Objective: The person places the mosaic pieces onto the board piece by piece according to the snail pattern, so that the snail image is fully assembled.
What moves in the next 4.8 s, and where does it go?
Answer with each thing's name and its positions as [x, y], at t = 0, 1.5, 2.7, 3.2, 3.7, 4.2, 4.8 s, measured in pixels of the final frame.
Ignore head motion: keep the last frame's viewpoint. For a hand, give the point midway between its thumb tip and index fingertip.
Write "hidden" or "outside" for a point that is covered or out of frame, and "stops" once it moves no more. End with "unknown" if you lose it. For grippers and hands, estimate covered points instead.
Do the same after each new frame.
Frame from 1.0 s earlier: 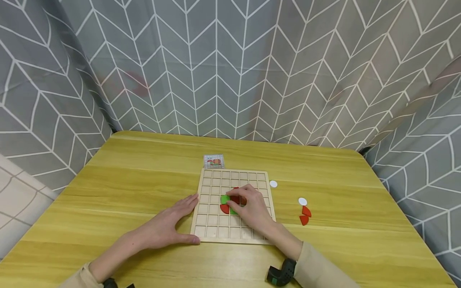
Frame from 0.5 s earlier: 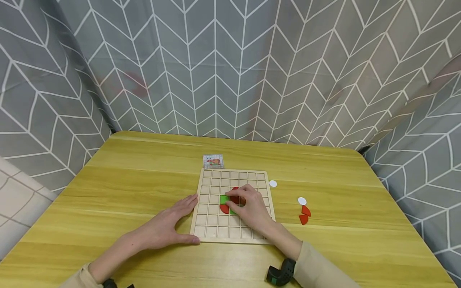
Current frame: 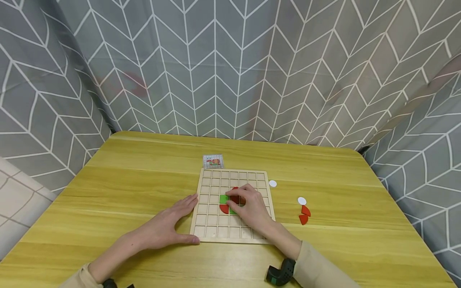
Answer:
red quarter-circle tile: [305, 211] [304, 210] [304, 205] [277, 195] [244, 192] [225, 191] [224, 190]
right hand: [224, 201] [307, 210] [308, 208] [277, 197] [239, 194] [222, 192] [223, 191]

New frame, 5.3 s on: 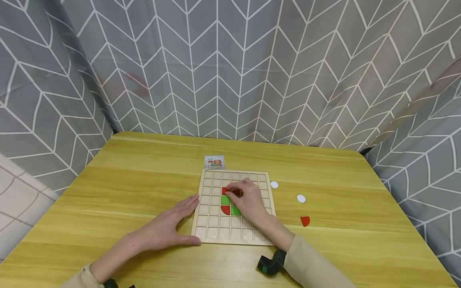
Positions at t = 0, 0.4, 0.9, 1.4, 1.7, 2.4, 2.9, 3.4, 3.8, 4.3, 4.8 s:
red quarter-circle tile: [305, 221] [305, 221] [305, 221] [305, 221] [305, 221] [297, 214] [291, 211] [284, 209] [280, 208] [281, 208] [255, 193]
right hand: [224, 193] [224, 194] [224, 193] [249, 196] [281, 202] [297, 216] [294, 210] [286, 210] [284, 210] [285, 209] [258, 195]

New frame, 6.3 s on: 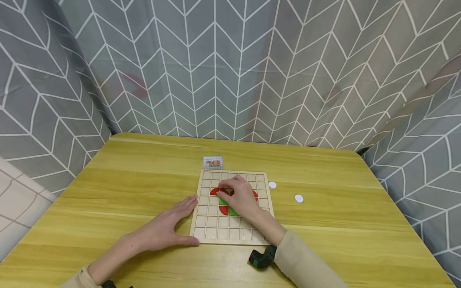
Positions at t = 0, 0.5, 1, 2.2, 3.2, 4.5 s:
white round eye tile: [299, 198] [299, 198] [299, 198] [282, 186] [281, 194] [272, 188]
right hand: [215, 191] [244, 189] [296, 196] [283, 187] [281, 191] [273, 190]

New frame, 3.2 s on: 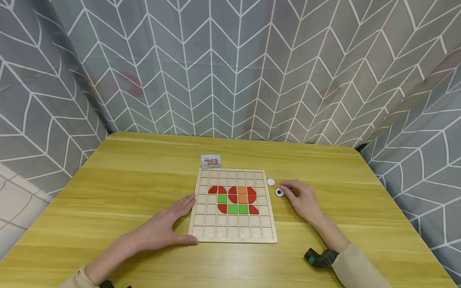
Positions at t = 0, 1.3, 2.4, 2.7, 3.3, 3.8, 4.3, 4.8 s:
white round eye tile: [279, 192] [270, 186] [220, 180] stops
right hand: [280, 189] [271, 188] [219, 181] [221, 182] [221, 182] [228, 181] [273, 182] [271, 185]

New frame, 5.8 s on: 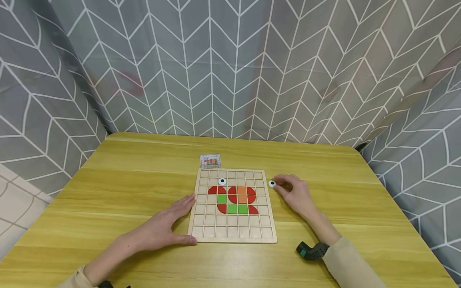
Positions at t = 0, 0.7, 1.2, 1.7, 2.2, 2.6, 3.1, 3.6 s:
white round eye tile: [272, 184] [272, 185] [265, 174] [236, 175] [215, 178] [213, 181] stops
right hand: [273, 184] [271, 185] [265, 176] [236, 176] [214, 179] [211, 181] [210, 183] [228, 181]

